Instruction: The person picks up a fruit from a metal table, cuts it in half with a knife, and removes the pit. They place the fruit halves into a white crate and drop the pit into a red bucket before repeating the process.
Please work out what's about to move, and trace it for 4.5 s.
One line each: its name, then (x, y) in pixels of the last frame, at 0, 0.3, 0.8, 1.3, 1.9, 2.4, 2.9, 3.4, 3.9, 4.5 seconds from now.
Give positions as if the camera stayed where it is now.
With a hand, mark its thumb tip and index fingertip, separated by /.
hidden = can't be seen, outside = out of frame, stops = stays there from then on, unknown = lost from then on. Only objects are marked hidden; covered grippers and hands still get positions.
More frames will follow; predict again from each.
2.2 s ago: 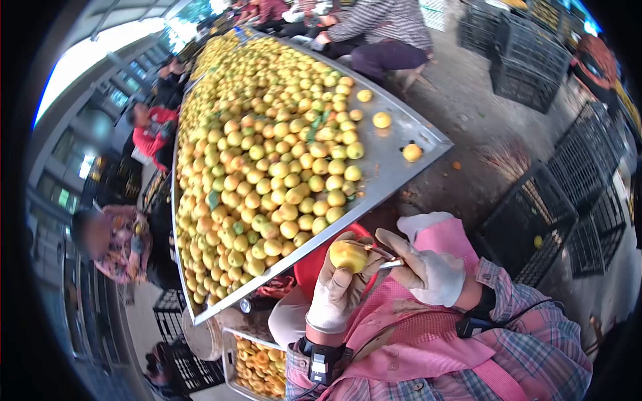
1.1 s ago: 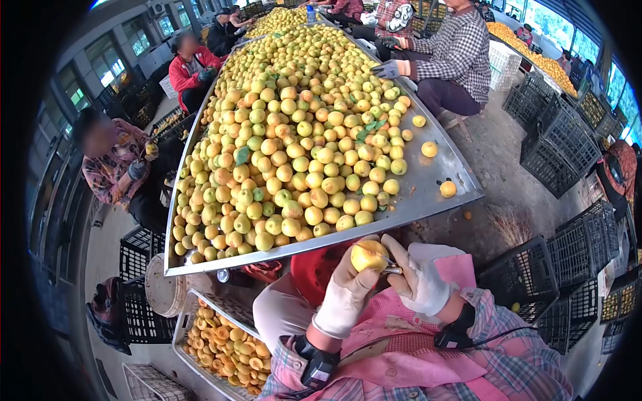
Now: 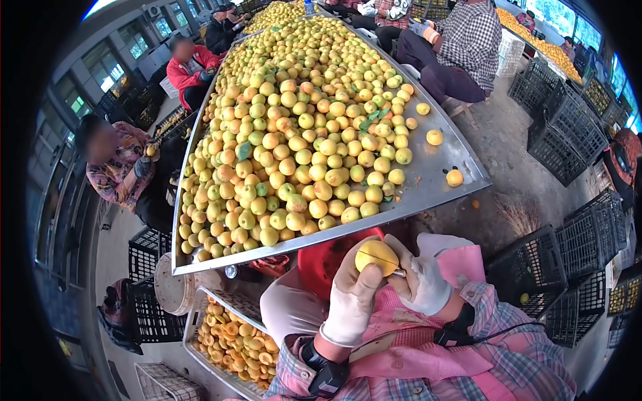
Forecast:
curved knife with red handle: (397, 270) (396, 268) (403, 271) (398, 271) (395, 269) (398, 273) (388, 293) (388, 285) (384, 279) (384, 282)
yellow apricot: (376, 259) (374, 255) (384, 256) (374, 259) (373, 258) (382, 270) (376, 291) (374, 279) (363, 278) (363, 281)
left hand: (381, 272)/(373, 239) (389, 268)/(372, 235) (391, 281)/(378, 237) (389, 276)/(370, 240) (393, 270)/(370, 243) (399, 281)/(381, 259) (386, 295)/(377, 278) (389, 288)/(378, 271) (372, 296)/(368, 266) (370, 306)/(371, 267)
right hand: (387, 277)/(392, 234) (387, 275)/(392, 232) (390, 278)/(397, 233) (392, 280)/(390, 238) (386, 278)/(390, 237) (385, 289)/(376, 240) (384, 315)/(363, 275) (379, 306)/(363, 259) (379, 289)/(373, 252) (379, 292)/(376, 246)

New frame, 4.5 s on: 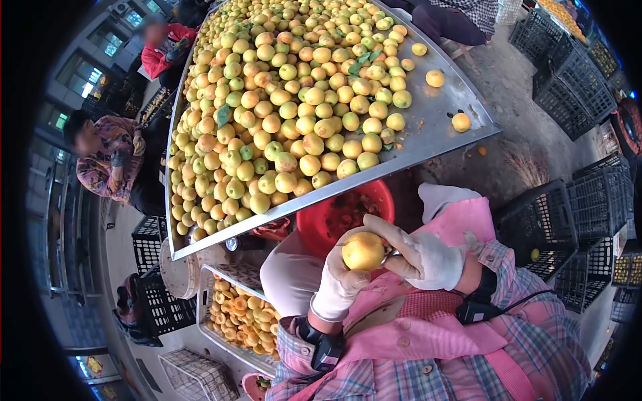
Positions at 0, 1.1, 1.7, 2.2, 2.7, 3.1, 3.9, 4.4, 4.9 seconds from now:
curved knife with red handle: (389, 253) (395, 249) (392, 264) (379, 254) (368, 265) (336, 283) (366, 268) (416, 200) (379, 237)
yellow apricot: (363, 252) (369, 243) (370, 261) (363, 253) (341, 257) (258, 313) (255, 331) (348, 253) (347, 244)
left hand: (373, 285)/(373, 232) (399, 251)/(376, 230) (390, 270)/(376, 248) (369, 266)/(361, 250) (350, 264)/(342, 246) (262, 311)/(252, 308) (253, 334)/(252, 314) (368, 261)/(362, 241) (377, 249)/(362, 232)
right hand: (384, 264)/(376, 209) (380, 264)/(361, 212) (381, 283)/(362, 245) (378, 276)/(356, 242) (358, 282)/(334, 238) (320, 292)/(301, 251) (355, 264)/(348, 269) (375, 188)/(378, 214) (340, 234)/(349, 232)

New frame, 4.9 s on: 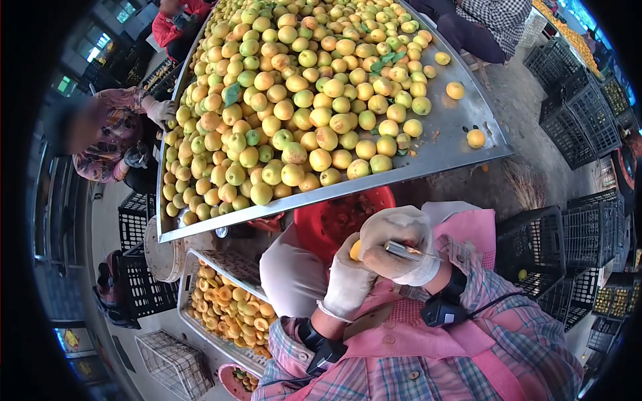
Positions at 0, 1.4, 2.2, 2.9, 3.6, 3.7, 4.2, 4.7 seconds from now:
curved knife with red handle: (403, 251) (410, 186) (415, 195) (359, 221) (364, 221) (361, 222) (380, 107) (330, 41)
yellow apricot: (356, 250) (370, 264) (369, 271) (338, 237) (236, 287) (231, 300) hidden hidden
left hand: (387, 259)/(373, 239) (389, 277)/(385, 262) (366, 256)/(378, 252) (356, 234)/(338, 217) (221, 277)/(237, 278) (226, 296)/(228, 293) (229, 288)/(225, 283) (266, 215)/(275, 206)
right hand: (362, 243)/(371, 242) (403, 169)/(397, 202) (389, 193)/(404, 230) (344, 233)/(331, 224) (348, 233)/(341, 233) (344, 228)/(341, 232) (368, 115)/(370, 111) (324, 45)/(330, 36)

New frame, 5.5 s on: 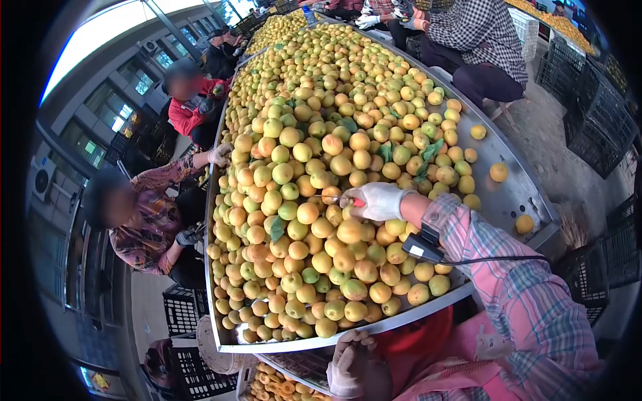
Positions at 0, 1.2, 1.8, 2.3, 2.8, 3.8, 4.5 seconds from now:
curved knife with red handle: (349, 200) (363, 139) (409, 156) (339, 152) (364, 129) (417, 161) (466, 358)
yellow apricot: hidden hidden hidden hidden (356, 137) (391, 171) (412, 379)
left hand: (346, 351)/(353, 334) (384, 346)/(373, 319) (385, 348)/(376, 322) (380, 344)/(376, 324) (379, 341)/(378, 322) (379, 343)/(379, 324) (434, 391)/(406, 359)
right hand: (353, 212)/(349, 207) (359, 152)/(358, 136) (400, 164)/(406, 158) (333, 171)/(339, 158) (363, 137)/(367, 133) (413, 188)/(392, 145) (453, 366)/(440, 343)

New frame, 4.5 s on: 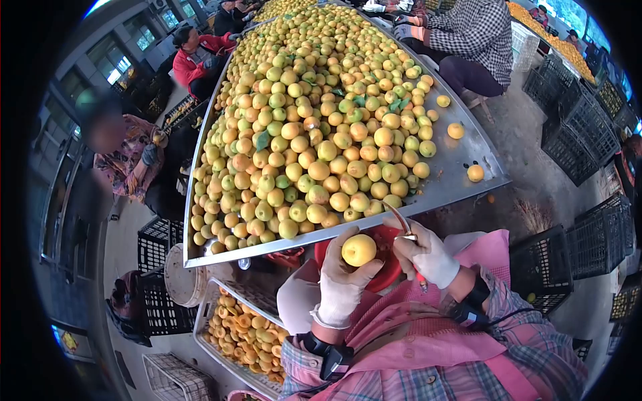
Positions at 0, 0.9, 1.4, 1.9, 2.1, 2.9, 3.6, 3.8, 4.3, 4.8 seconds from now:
curved knife with red handle: (410, 239) (402, 275) (403, 282) (413, 273) (410, 271) (408, 265) (398, 266) (396, 262) (389, 272) (386, 291)
yellow apricot: (359, 250) (365, 273) (378, 279) (389, 267) (389, 264) (386, 261) (377, 258) (377, 257) (377, 267) (381, 290)
left hand: (381, 263)/(354, 231) (372, 292)/(371, 256) (389, 293)/(384, 262) (410, 280)/(389, 251) (407, 281)/(395, 251) (409, 272)/(376, 244) (399, 270)/(378, 246) (398, 265)/(364, 239) (396, 271)/(375, 257) (400, 296)/(380, 276)
right hand: (398, 241)/(385, 221) (403, 282)/(395, 242) (401, 291)/(392, 252) (405, 282)/(403, 238) (402, 281)/(401, 237) (403, 275)/(396, 234) (394, 273)/(389, 234) (394, 271)/(386, 235) (384, 287)/(364, 251) (390, 311)/(368, 279)

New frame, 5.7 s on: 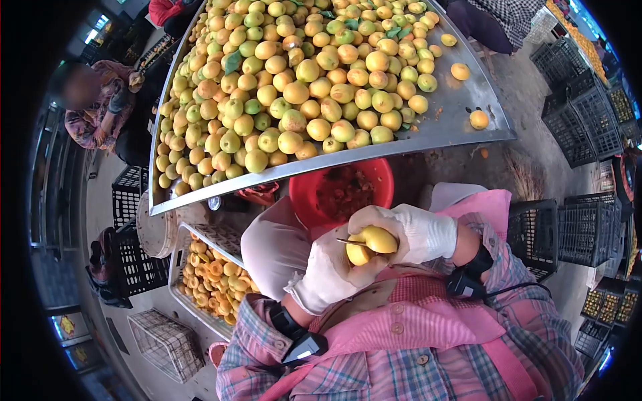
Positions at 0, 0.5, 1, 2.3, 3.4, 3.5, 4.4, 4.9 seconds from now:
curved knife with red handle: (361, 244) (373, 239) (326, 269) (384, 181) (439, 193) (462, 198) (376, 207) (487, 197)
yellow apricot: (370, 245) (339, 230) (254, 281) (344, 230) (349, 232) (353, 233) (346, 225) (363, 221)
left hand: (377, 256)/(369, 233) (323, 254)/(347, 218) (233, 295)/(255, 261) (369, 241)/(353, 209) (357, 234)/(353, 208) (369, 242)/(359, 209) (333, 234)/(348, 199) (382, 230)/(370, 198)
right hand: (378, 263)/(353, 227) (353, 250)/(339, 200) (317, 287)/(295, 237) (345, 197)/(365, 188) (405, 193)/(402, 200) (421, 183)/(418, 208) (359, 219)/(362, 204) (454, 168)/(445, 208)

